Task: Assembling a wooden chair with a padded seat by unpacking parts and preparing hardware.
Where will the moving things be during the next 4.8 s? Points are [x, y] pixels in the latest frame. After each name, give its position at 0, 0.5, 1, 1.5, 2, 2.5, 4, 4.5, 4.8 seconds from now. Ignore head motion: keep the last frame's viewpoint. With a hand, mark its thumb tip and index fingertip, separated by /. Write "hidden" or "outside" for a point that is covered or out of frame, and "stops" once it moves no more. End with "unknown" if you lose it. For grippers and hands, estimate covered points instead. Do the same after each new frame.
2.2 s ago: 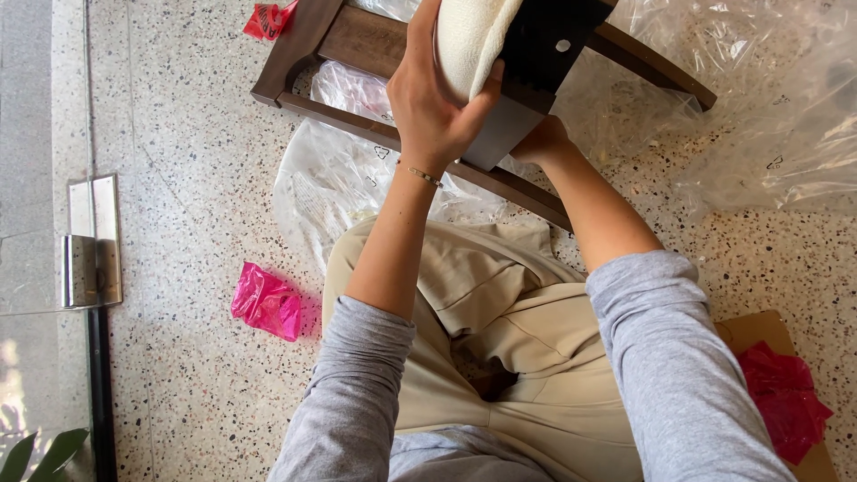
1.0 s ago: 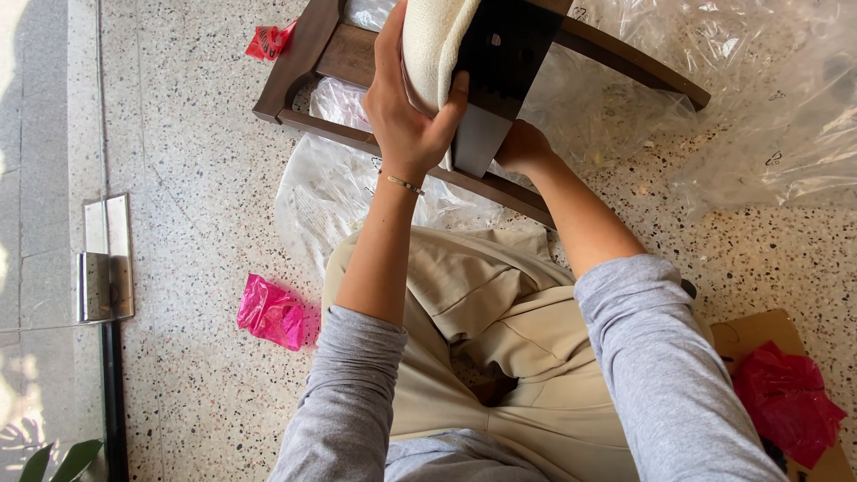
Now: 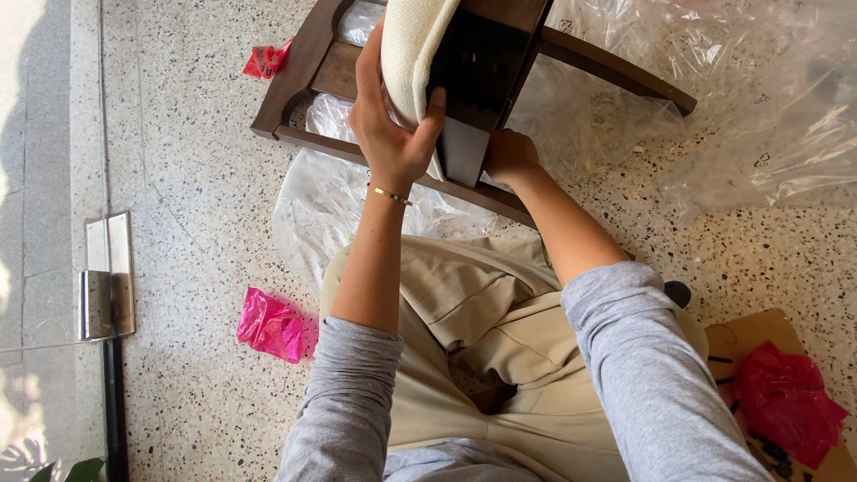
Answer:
wooden chair with cream padded seat: [471, 74] [468, 74] [468, 78] [465, 82] [466, 81] [482, 26] [483, 27] [475, 28] [433, 17]
left hand: [434, 89]/[381, 27] [434, 86]/[377, 26] [440, 85]/[376, 29] [439, 88]/[379, 30] [441, 105]/[377, 46] [442, 101]/[377, 38] [437, 88]/[382, 35] [429, 73]/[376, 15] [367, 32]/outside
right hand: [488, 154]/[491, 156] [497, 213]/[513, 188] [534, 238]/[551, 225] [518, 229]/[530, 217] [515, 228]/[529, 217] [509, 218]/[523, 210] [527, 232]/[546, 231] [511, 227]/[536, 218] [474, 214]/[501, 211]

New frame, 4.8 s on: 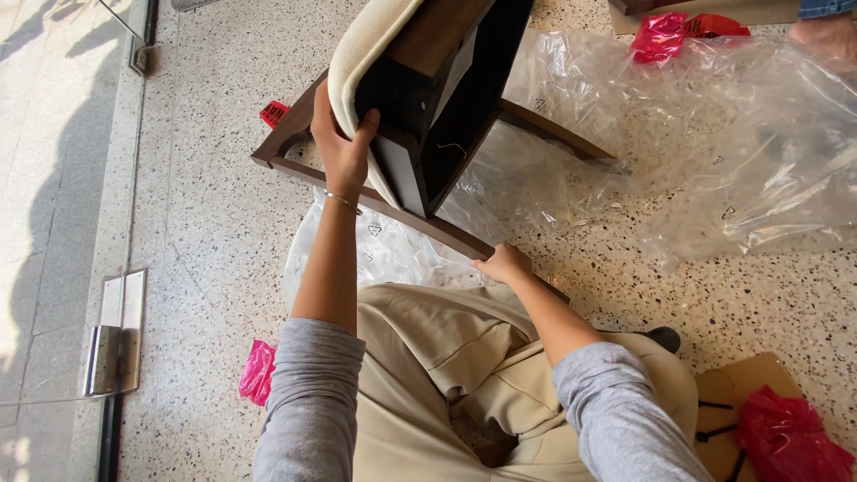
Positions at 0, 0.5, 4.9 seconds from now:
wooden chair with cream padded seat: [428, 100] [394, 119] [518, 139]
left hand: [375, 113]/[344, 70] [307, 139]/[291, 106] unknown
right hand: [471, 266]/[496, 263] [479, 199]/[499, 209] [616, 271]/[631, 262]

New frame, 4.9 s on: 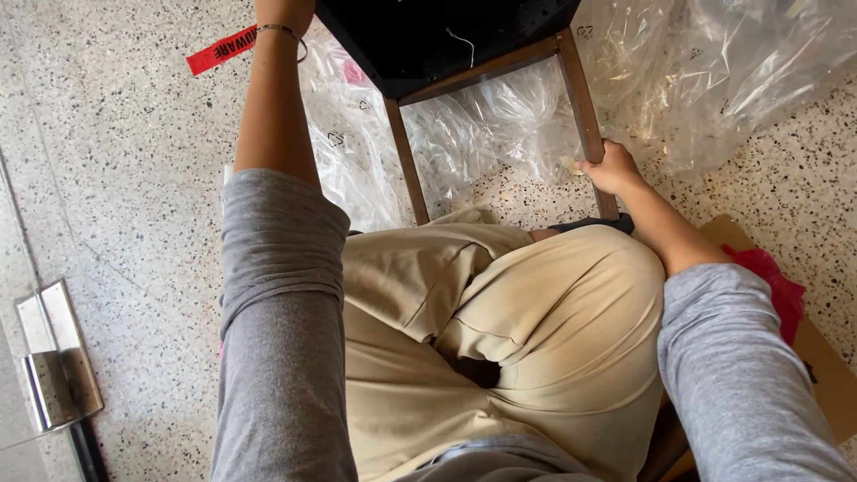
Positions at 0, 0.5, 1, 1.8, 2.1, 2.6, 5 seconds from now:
wooden chair with cream padded seat: [455, 37] [442, 39] [438, 8] outside outside outside [453, 35]
right hand: [577, 164]/[590, 152] [559, 152]/[570, 139] [557, 145]/[570, 128] [551, 170]/[562, 165] [550, 167]/[562, 161] [553, 170]/[571, 162] [591, 185]/[579, 208]

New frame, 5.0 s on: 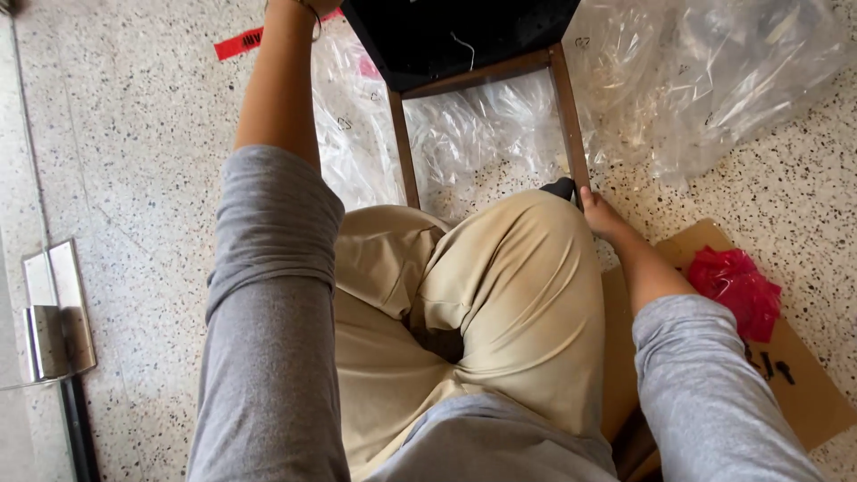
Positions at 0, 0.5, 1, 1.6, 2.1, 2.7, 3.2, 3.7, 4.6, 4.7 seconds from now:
wooden chair with cream padded seat: [462, 40] [469, 40] [467, 80] [473, 75] [471, 92] [468, 87] [458, 77] [457, 89] [458, 96] [459, 100]
right hand: [580, 184]/[569, 207] [564, 250]/[565, 252] [556, 302]/[562, 294] [557, 84]/[581, 51] [573, 102]/[577, 102] [566, 106]/[573, 104] [565, 108]/[574, 95] [570, 97]/[572, 90] [571, 113]/[574, 107] [571, 115]/[572, 114]

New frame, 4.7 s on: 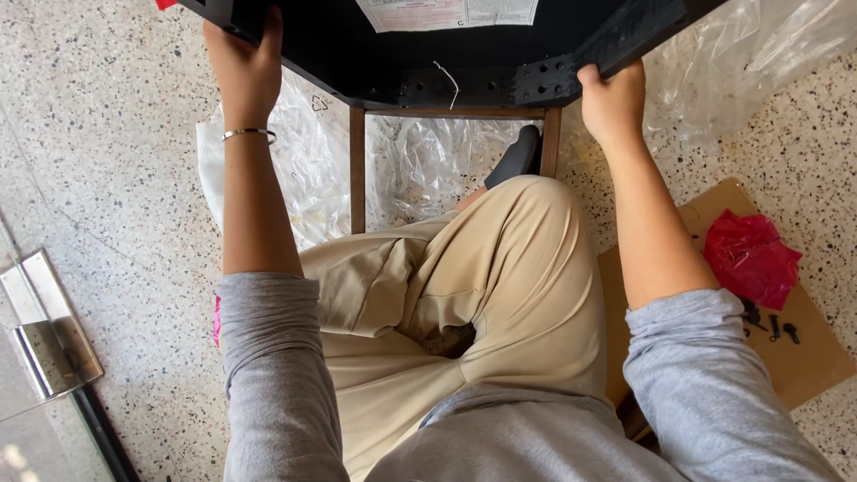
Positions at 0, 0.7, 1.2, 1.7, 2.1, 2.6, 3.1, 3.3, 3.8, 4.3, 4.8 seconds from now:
wooden chair with cream padded seat: [450, 48] [436, 33] stops
long black bolt: [682, 242] [682, 242] [682, 242] [682, 242] [682, 242] [665, 255] [670, 201] [521, 119] [514, 71] [525, 75] [530, 71]
long black bolt: [688, 265] [688, 265] [688, 265] [688, 265] [688, 265] [685, 280] [691, 225] [607, 163] [589, 112] [583, 90] [589, 93]
left hand: [276, 11]/[262, 7] [334, 83]/[266, 62] [754, 359]/[769, 341] [654, 283]/[661, 272] [663, 278]/[684, 247] [652, 267]/[661, 257] [646, 218]/[649, 208] [521, 134]/[518, 126] [518, 74]/[514, 68] [521, 65]/[516, 57] [533, 71]/[524, 63]
right hand: [587, 68]/[589, 66] [692, 200]/[699, 181] [807, 388]/[807, 379] [691, 303]/[708, 292] [651, 292]/[654, 281] [673, 290]/[678, 288] [684, 236]/[686, 227] [606, 176]/[610, 160] [610, 79]/[604, 75] [562, 84]/[582, 72] [577, 74]/[585, 75]

